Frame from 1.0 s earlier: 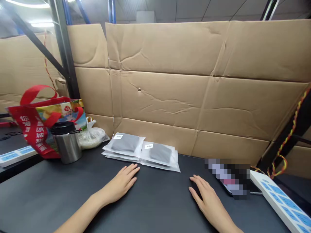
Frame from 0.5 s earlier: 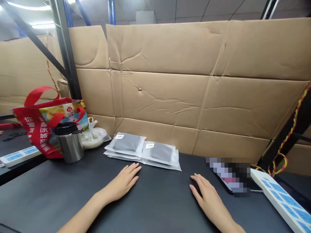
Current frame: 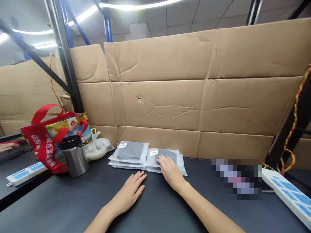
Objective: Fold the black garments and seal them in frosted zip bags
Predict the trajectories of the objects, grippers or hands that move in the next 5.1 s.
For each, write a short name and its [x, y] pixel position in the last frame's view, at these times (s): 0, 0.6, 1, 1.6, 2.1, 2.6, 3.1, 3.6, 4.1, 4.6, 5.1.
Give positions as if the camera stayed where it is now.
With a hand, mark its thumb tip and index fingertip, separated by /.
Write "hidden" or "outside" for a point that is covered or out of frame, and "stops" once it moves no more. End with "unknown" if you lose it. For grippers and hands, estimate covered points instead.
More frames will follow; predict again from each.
frosted zip bag with barcode label: [163, 157] [177, 184] [172, 185] [174, 184] [174, 184] [174, 183] [171, 185] [171, 188] [138, 203] [75, 203] [76, 206]
black garment: [165, 157] [178, 183] [176, 182] [176, 182] [176, 182] [175, 181] [173, 185] [178, 207] [179, 209] [171, 209] [170, 200]
left hand: [143, 187]/[148, 176] [158, 202]/[157, 209] [158, 201]/[156, 211] [156, 196]/[155, 204] [156, 196]/[154, 203] [157, 197]/[155, 204] [170, 217]/[166, 213] [177, 182]/[179, 177] [144, 201]/[150, 184] [117, 189]/[122, 181] [160, 193]/[161, 194]
right hand: [163, 166]/[157, 160] [166, 212]/[166, 209] [190, 199]/[191, 208] [197, 201]/[194, 205] [198, 200]/[194, 203] [197, 200]/[186, 191] [182, 195]/[173, 184] [185, 216]/[185, 220] [189, 232]/[179, 217] outside/[169, 209] [180, 204]/[173, 197]

